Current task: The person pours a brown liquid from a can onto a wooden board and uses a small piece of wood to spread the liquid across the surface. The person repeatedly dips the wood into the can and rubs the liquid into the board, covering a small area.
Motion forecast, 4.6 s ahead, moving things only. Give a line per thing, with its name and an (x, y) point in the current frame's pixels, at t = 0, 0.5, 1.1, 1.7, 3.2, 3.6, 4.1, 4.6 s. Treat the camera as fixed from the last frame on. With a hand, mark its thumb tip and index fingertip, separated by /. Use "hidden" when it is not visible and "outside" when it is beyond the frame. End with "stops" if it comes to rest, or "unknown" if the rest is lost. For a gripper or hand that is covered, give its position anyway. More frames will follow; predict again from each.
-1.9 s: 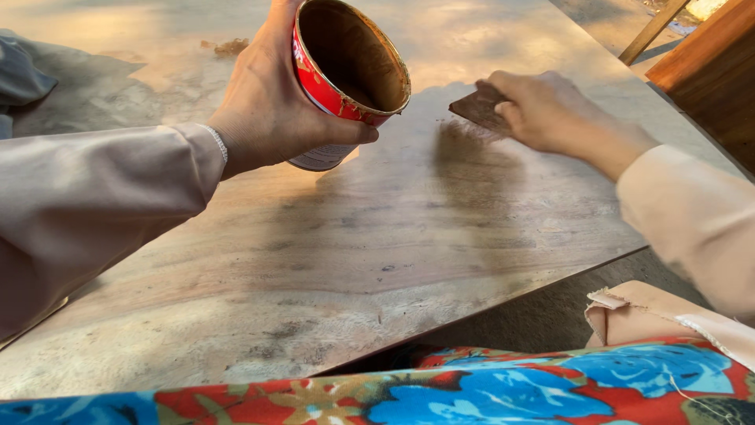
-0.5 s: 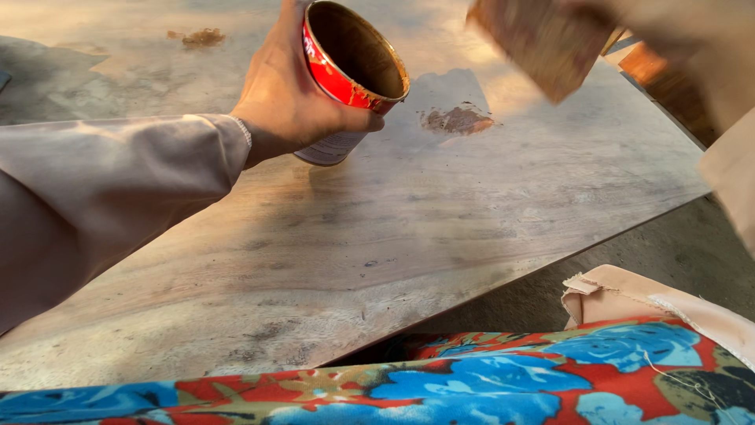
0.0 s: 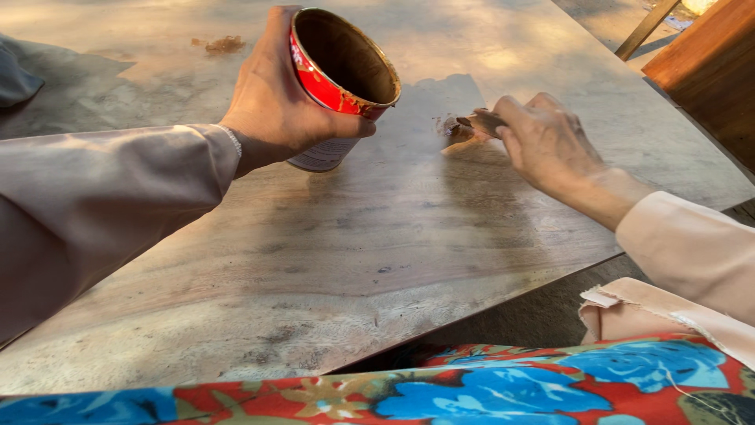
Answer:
flat brown wooden scraper: (484, 123) (469, 126) (487, 101) (499, 120) (481, 112) (486, 143) (494, 135) (495, 118)
right hand: (494, 136)/(491, 129) (483, 144)/(479, 143) (500, 108)/(507, 98) (518, 133)/(516, 130) (499, 106)/(504, 97) (503, 138)/(504, 131) (518, 151)/(514, 143) (516, 125)/(518, 122)

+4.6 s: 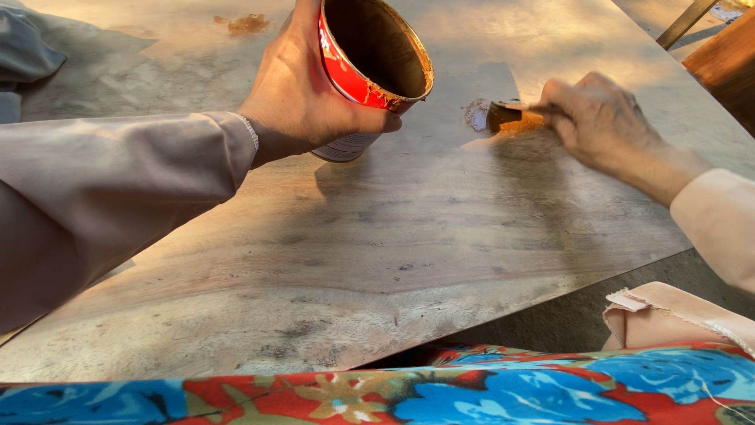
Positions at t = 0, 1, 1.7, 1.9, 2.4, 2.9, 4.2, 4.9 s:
flat brown wooden scraper: (525, 110) (547, 113) (551, 105) (534, 113) (564, 112) (548, 100) (510, 127) (527, 113)
left hand: (392, 127)/outside (394, 127)/(362, 8) (393, 128)/(361, 13) (394, 127)/(358, 2) (395, 129)/outside (394, 129)/outside (394, 124)/(359, 2) (394, 133)/outside
right hand: (548, 118)/(549, 115) (568, 119)/(570, 114) (569, 108)/(573, 94) (553, 117)/(555, 108) (574, 105)/(577, 88) (559, 90)/(567, 82) (539, 138)/(529, 134) (544, 114)/(544, 107)

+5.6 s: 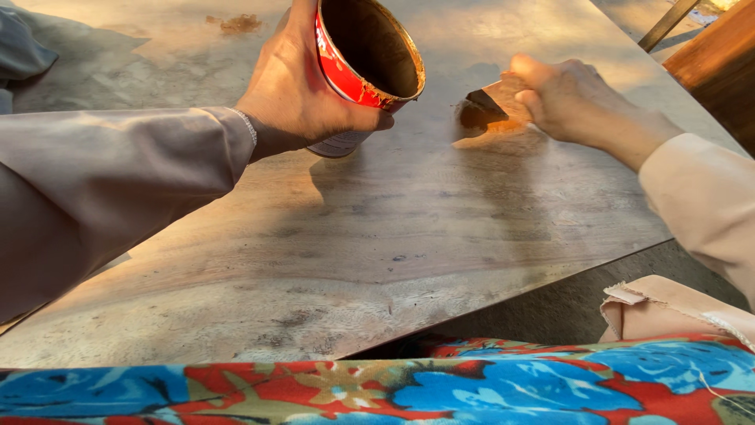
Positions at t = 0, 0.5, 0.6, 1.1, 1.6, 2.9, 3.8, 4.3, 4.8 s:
flat brown wooden scraper: (507, 97) (528, 120) (560, 95) (517, 132) (503, 159) (556, 116) (570, 122) (601, 111) (564, 145)
left hand: (386, 123)/outside (386, 122)/outside (386, 122)/(353, 1) (386, 123)/outside (385, 126)/outside (382, 123)/(351, 18) (380, 126)/outside (383, 124)/(349, 7) (381, 123)/(353, 20)
right hand: (521, 92)/(521, 74) (546, 111)/(546, 98) (565, 88)/(565, 70) (544, 131)/(545, 111) (531, 147)/(529, 132) (572, 122)/(575, 110) (584, 131)/(589, 125) (610, 97)/(617, 64) (564, 137)/(579, 124)

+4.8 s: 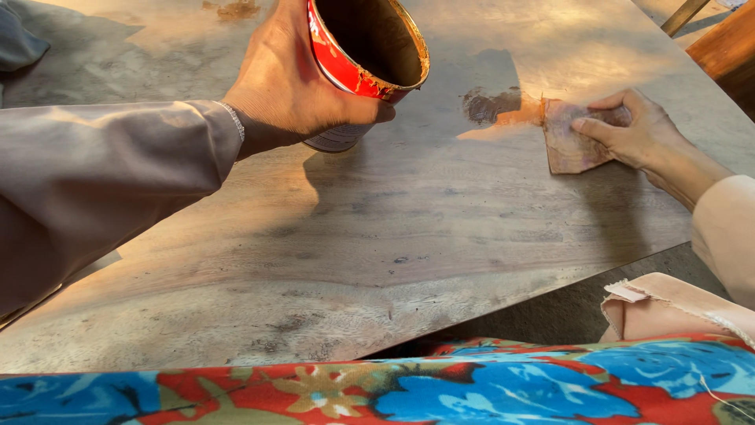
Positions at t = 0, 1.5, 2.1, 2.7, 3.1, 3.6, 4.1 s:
flat brown wooden scraper: (578, 137) (556, 131) (575, 130) (578, 154) (582, 97) (565, 156) (579, 95)
left hand: (384, 116)/(354, 5) (385, 118)/outside (386, 118)/outside (381, 122)/outside (382, 120)/outside (380, 120)/outside (379, 113)/outside
right hand: (579, 129)/(595, 115) (564, 141)/(575, 137) (573, 143)/(590, 133) (579, 136)/(586, 131) (582, 83)/(592, 72) (574, 148)/(588, 144) (576, 114)/(590, 114)

